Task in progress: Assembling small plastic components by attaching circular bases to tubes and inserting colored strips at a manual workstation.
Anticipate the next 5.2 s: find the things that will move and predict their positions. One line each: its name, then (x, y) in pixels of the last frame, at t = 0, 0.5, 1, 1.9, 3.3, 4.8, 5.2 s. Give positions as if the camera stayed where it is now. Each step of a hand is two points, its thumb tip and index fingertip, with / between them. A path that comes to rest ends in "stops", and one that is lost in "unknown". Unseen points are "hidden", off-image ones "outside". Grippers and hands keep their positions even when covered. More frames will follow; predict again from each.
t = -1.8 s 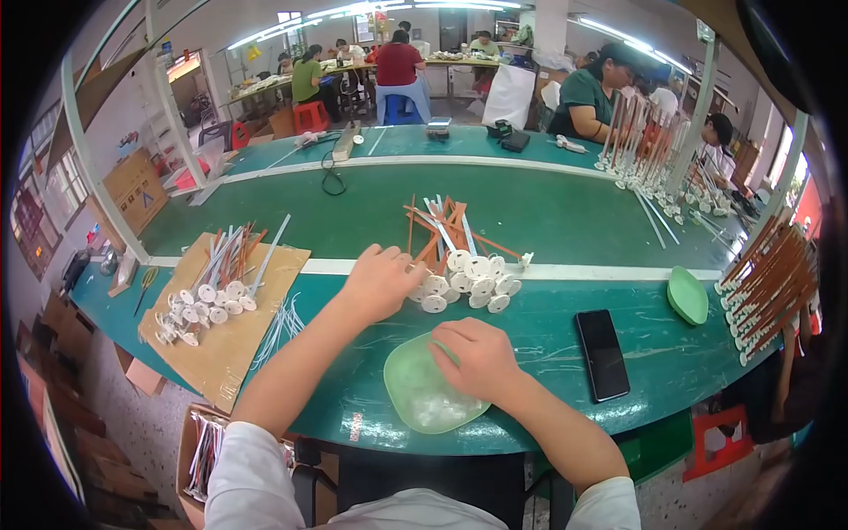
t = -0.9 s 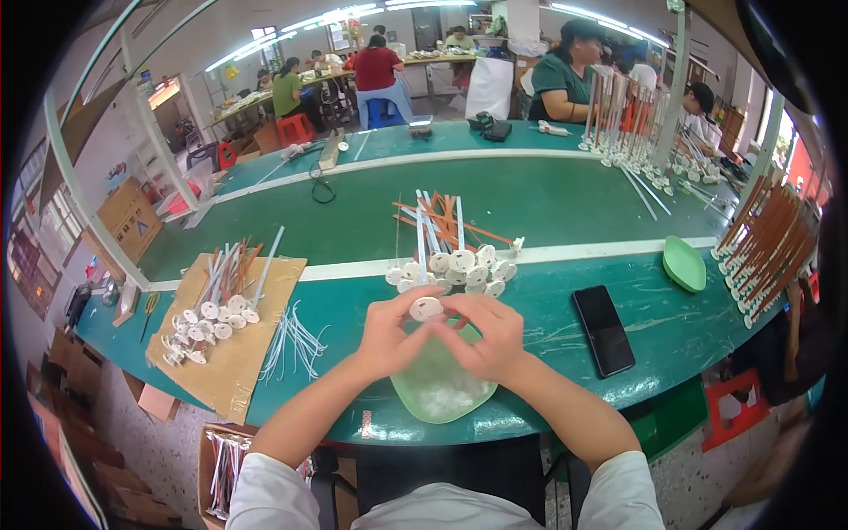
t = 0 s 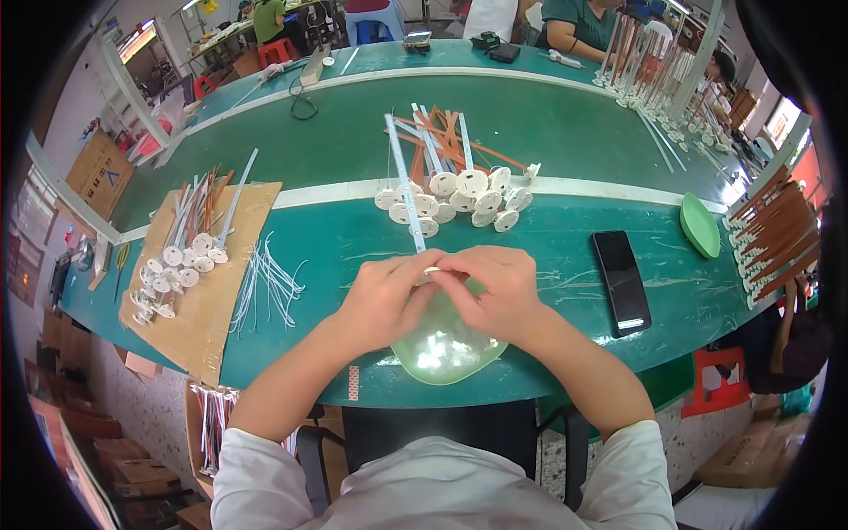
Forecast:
LED strip with round white base: (409, 201) (400, 148) (424, 144) (435, 145) (364, 214) (387, 213) (376, 206)
left hand: (432, 286)/(443, 253) (425, 266)/(407, 247) (410, 275)/(407, 270) (409, 272)/(415, 261) (423, 258)/(410, 236) (429, 284)/(414, 267) (426, 271)/(407, 262)
right hand: (440, 273)/(442, 266) (446, 272)/(445, 264) (454, 268)/(452, 261) (447, 276)/(448, 263) (450, 326)/(446, 319) (448, 267)/(443, 256) (444, 265)/(437, 251)

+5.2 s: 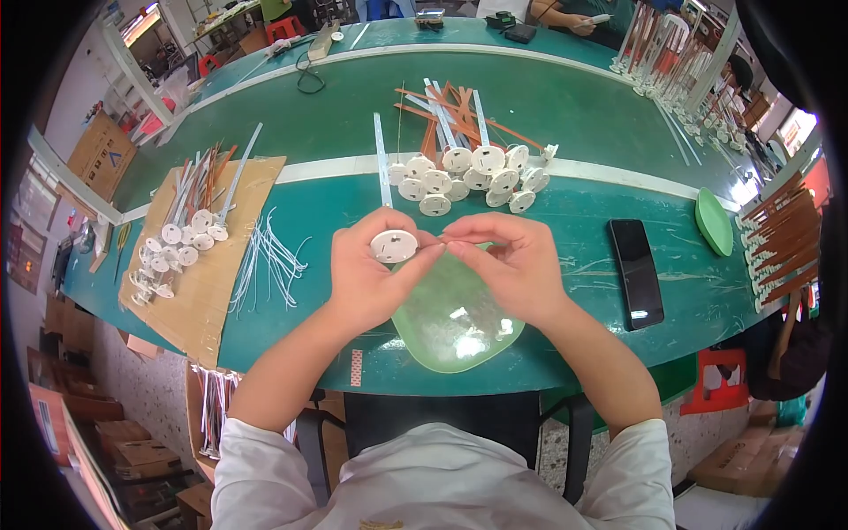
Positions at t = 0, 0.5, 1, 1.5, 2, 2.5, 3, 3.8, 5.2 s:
LED strip with round white base: (384, 183) (380, 177) (390, 176) (331, 217) (330, 230) (325, 240) (240, 178) hidden hidden
left hand: (435, 253)/(415, 243) (428, 250)/(411, 245) (432, 258)/(418, 251) (426, 265)/(441, 196) (429, 277)/(442, 217) (429, 278)/(440, 215) (372, 216)/(379, 186) (332, 183)/(314, 153) (446, 252)/(450, 238)
right hand: (455, 247)/(447, 232) (460, 241)/(457, 229) (460, 256)/(460, 249) (465, 253)/(467, 251) (453, 270)/(454, 263) (458, 263)/(460, 260) (457, 252)/(454, 234) (495, 171)/(498, 151) (461, 336)/(453, 322)

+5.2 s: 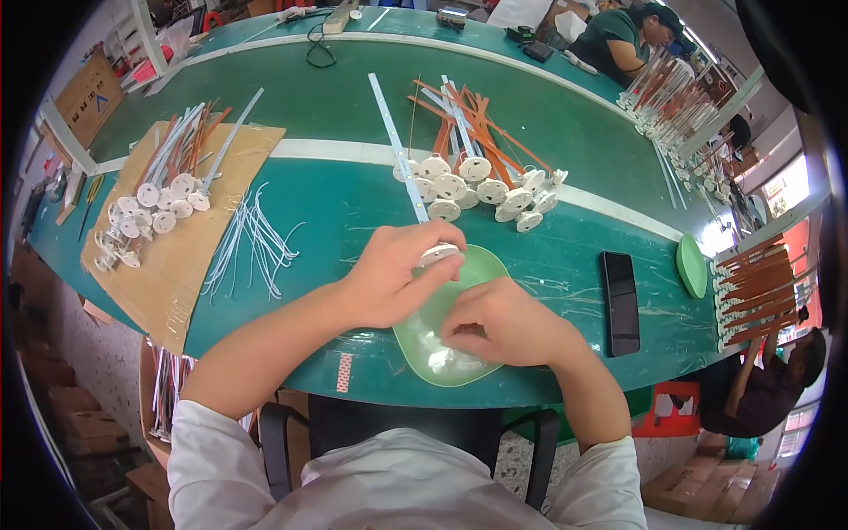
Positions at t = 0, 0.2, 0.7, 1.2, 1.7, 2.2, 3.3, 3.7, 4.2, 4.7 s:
LED strip with round white base: (408, 179) (393, 182) (402, 189) (393, 190) (390, 176) (399, 176) (461, 236) (348, 142) (128, 159) (113, 167)
left hand: (457, 262)/(462, 248) (449, 267)/(449, 251) (460, 286)/(445, 261) (447, 276)/(443, 257) (453, 268)/(443, 261) (446, 267)/(434, 265) (428, 305)/(462, 248) (397, 247)/(413, 222) (131, 184)/(137, 158) (382, 187)/(398, 144)
right hand: (454, 347)/(447, 332) (452, 311)/(454, 302) (472, 261)/(477, 249) (460, 281)/(456, 265) (475, 271)/(471, 259) (471, 271)/(470, 262) (461, 294)/(470, 284) (447, 281)/(445, 259) (447, 277)/(450, 272) (432, 297)/(433, 290)

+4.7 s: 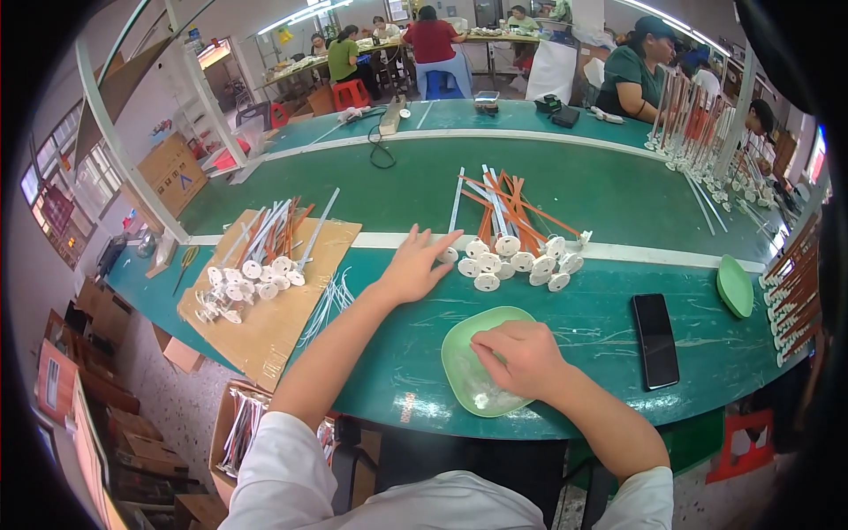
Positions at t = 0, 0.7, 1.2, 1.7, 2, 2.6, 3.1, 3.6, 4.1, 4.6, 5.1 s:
LED strip with round white base: (456, 212) (512, 222) (492, 240) (488, 245) (484, 240) (473, 223) (512, 203) (513, 202) (506, 202) (444, 241) (446, 252)
left hand: (446, 267)/(455, 230) (490, 313)/(503, 283) (487, 339)/(507, 301) (486, 339)/(503, 301) (489, 338)/(503, 301) (478, 319)/(486, 287) (474, 331)/(479, 320) (476, 331)/(481, 320) (476, 333)/(478, 325) (470, 304)/(484, 287) (471, 310)/(480, 289)
right hand: (481, 348)/(480, 342) (510, 310)/(508, 287) (499, 333)/(500, 315) (502, 332)/(497, 317) (502, 331)/(499, 316) (501, 341)/(496, 328) (505, 339)/(501, 328) (507, 336)/(506, 324) (508, 336)/(505, 325) (498, 345)/(498, 322) (499, 371)/(493, 363)

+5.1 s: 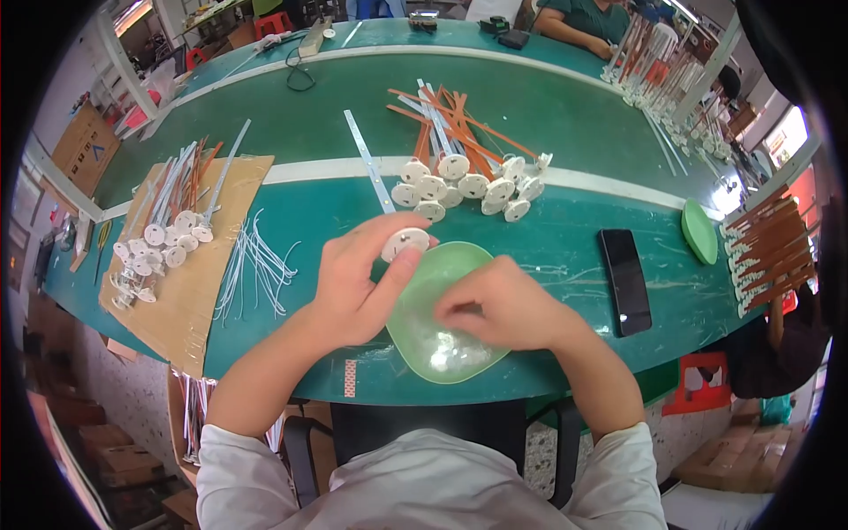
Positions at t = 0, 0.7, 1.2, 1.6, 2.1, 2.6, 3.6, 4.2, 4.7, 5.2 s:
LED strip with round white base: (375, 179) (403, 204) (403, 201) (380, 210) (337, 244) (327, 241) (328, 250) (324, 236) (184, 166) (143, 207)
left hand: (415, 253)/(425, 224) (435, 286)/(429, 251) (430, 281)/(424, 249) (420, 270)/(431, 195) (426, 292)/(440, 227) (420, 293)/(436, 229) (425, 306)/(447, 248) (419, 298)/(444, 245) (221, 181)/(232, 174) (152, 204)/(150, 185)
right hand: (453, 323)/(445, 314) (445, 274)/(445, 272) (449, 280)/(444, 268) (471, 249)/(462, 233) (456, 284)/(455, 273) (452, 285)/(449, 275) (467, 304)/(462, 288) (448, 298)/(448, 284) (430, 295)/(441, 286) (421, 299)/(425, 286)

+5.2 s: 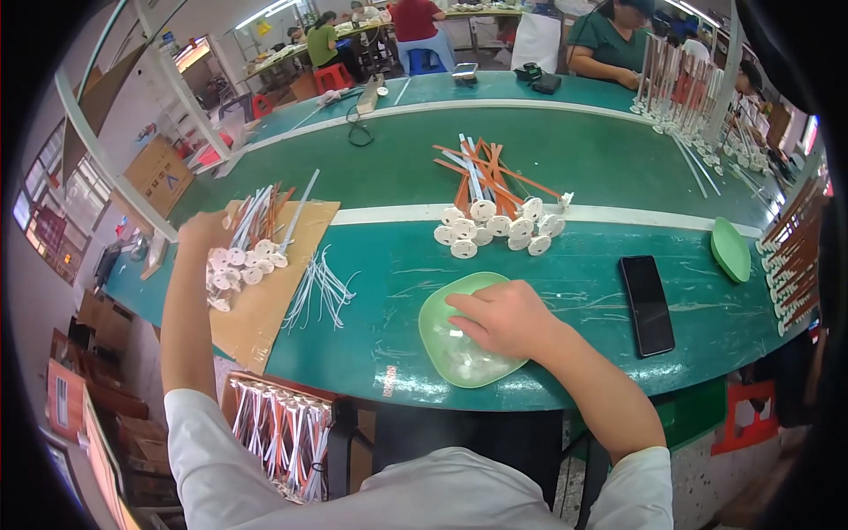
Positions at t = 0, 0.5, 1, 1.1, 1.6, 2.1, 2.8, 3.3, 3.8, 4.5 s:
LED strip with round white base: (531, 184) (531, 184) (543, 187) (549, 160) (468, 186) (434, 198) (406, 183) (434, 212) (414, 223) (432, 234)
left hand: (234, 231)/(231, 215) (537, 170)/(525, 162) (569, 211)/(566, 206) (569, 201)/(575, 195) (480, 284)/(490, 244) (470, 310)/(482, 280) (457, 267)/(459, 242) (478, 287)/(481, 268) (471, 282)/(473, 264) (485, 305)/(479, 274)
right hand: (457, 320)/(461, 310) (465, 327)/(469, 320) (460, 322)/(458, 310) (456, 321)/(456, 309) (480, 280)/(490, 267) (477, 299)/(470, 287) (485, 300)/(486, 281) (492, 346)/(485, 334) (482, 332)/(475, 325) (502, 275)/(499, 272)

